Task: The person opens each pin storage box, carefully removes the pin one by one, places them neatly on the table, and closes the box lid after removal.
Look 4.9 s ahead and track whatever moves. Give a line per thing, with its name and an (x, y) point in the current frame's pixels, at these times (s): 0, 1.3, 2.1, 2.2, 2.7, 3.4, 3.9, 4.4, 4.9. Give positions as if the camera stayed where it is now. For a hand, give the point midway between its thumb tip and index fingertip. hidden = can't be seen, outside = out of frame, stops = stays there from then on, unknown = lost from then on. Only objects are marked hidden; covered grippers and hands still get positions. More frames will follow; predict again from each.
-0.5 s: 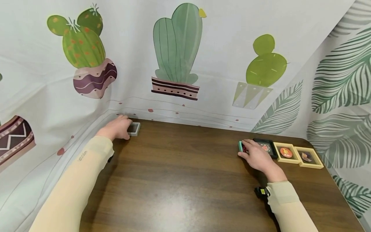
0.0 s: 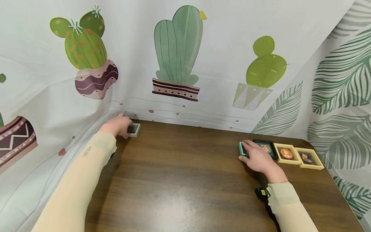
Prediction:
teal square pin box: (245, 149) (209, 169) (197, 187) stops
round red pin with white figure: (245, 150) (208, 169) (197, 188) stops
left hand: (125, 132) (124, 133) (124, 133) (124, 133) (123, 133) (128, 130) (148, 130) (166, 157) (176, 178)
right hand: (236, 148) (201, 169) (188, 188) (188, 189) (189, 188) (190, 188) stops

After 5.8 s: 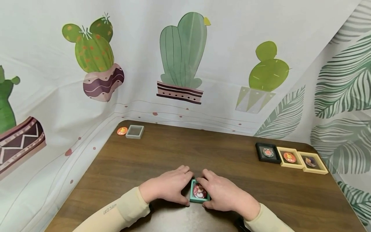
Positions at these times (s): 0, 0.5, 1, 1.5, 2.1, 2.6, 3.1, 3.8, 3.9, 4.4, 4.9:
left hand: (187, 191) (188, 192) (188, 192) (189, 192) (189, 192) (190, 191) (192, 185) (193, 182) stops
right hand: (196, 191) (196, 192) (196, 192) (197, 190) (197, 185) (199, 181) (199, 175) (200, 171) (200, 171) (203, 166) (202, 176)

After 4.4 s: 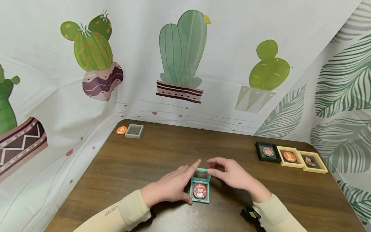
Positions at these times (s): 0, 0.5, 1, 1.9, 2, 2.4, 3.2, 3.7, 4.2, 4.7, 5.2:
left hand: (193, 180) (193, 180) (193, 180) (193, 180) (192, 180) (190, 168) (194, 192) (195, 194) (195, 193) stops
right hand: (203, 165) (202, 176) (202, 183) (202, 186) stops

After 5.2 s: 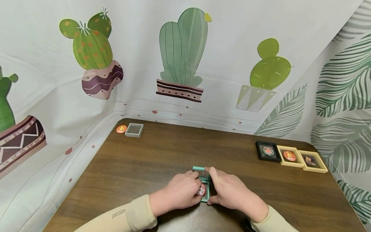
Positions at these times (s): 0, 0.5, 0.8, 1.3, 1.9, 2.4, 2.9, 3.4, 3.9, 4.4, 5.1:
round red pin with white figure: (200, 189) (194, 189) (182, 181) (167, 154) (156, 134) (152, 133) (150, 133) stops
left hand: (194, 191) (188, 190) (180, 182) (164, 155) (153, 136) (149, 135) (148, 134) (148, 133) (153, 131) (173, 138) (190, 163)

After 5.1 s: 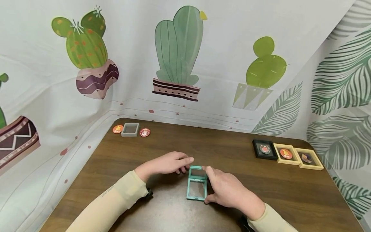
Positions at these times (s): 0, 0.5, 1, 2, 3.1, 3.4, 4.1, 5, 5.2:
left hand: (187, 162) (188, 169) (189, 169) (187, 173) (189, 185) (189, 187) (187, 190) stops
right hand: (199, 184) (199, 184) (199, 184) (200, 183) (200, 190) (199, 191) (199, 191) (212, 171) (225, 158)

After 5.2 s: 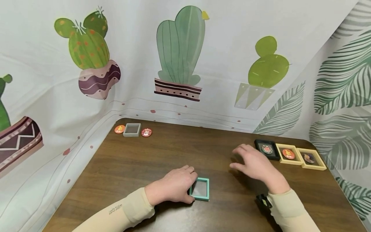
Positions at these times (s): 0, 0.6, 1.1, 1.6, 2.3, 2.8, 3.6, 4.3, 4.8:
teal square pin box: (199, 189) (199, 189) (199, 189) (199, 189) (198, 187) (181, 153) (163, 132) (159, 132) (158, 132)
left hand: (190, 190) (189, 190) (189, 190) (189, 190) (188, 186) (173, 155) (157, 131) (153, 131) (152, 132)
right hand: (227, 158) (251, 148) (254, 147) stops

